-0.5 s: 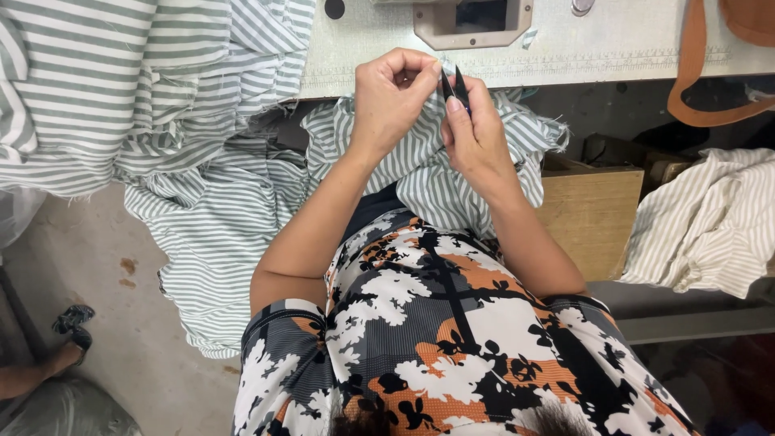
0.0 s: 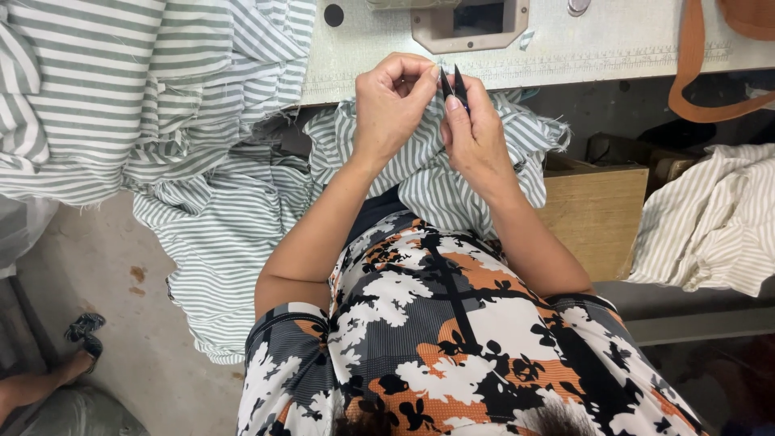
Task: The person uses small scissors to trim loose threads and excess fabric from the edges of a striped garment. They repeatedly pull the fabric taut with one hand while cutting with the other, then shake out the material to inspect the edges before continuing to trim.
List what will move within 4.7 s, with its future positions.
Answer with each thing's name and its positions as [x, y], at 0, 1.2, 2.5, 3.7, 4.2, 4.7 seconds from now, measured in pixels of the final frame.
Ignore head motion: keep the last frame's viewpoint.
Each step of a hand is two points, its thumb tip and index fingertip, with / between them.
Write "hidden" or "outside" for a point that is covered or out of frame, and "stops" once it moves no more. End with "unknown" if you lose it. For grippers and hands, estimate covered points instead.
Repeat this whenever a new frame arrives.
small blue-handled thread snips: [459, 104] [464, 115] [458, 119] [456, 114] [490, 85] [467, 122]
right hand: [451, 99]/[440, 82] [469, 81]/[452, 106] [466, 90]/[438, 95] [470, 83]/[443, 100] [457, 76]/[459, 85] [472, 89]/[441, 94]

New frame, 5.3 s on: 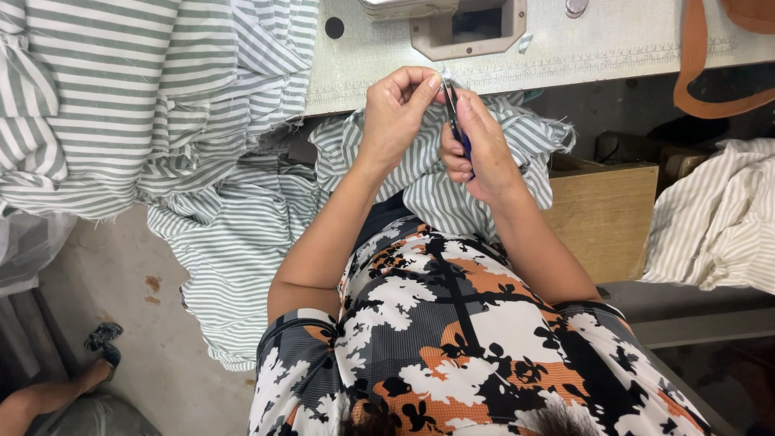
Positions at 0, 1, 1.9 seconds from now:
right hand: [460, 98]/[435, 97] [454, 94]/[440, 112] [457, 99]/[442, 116]

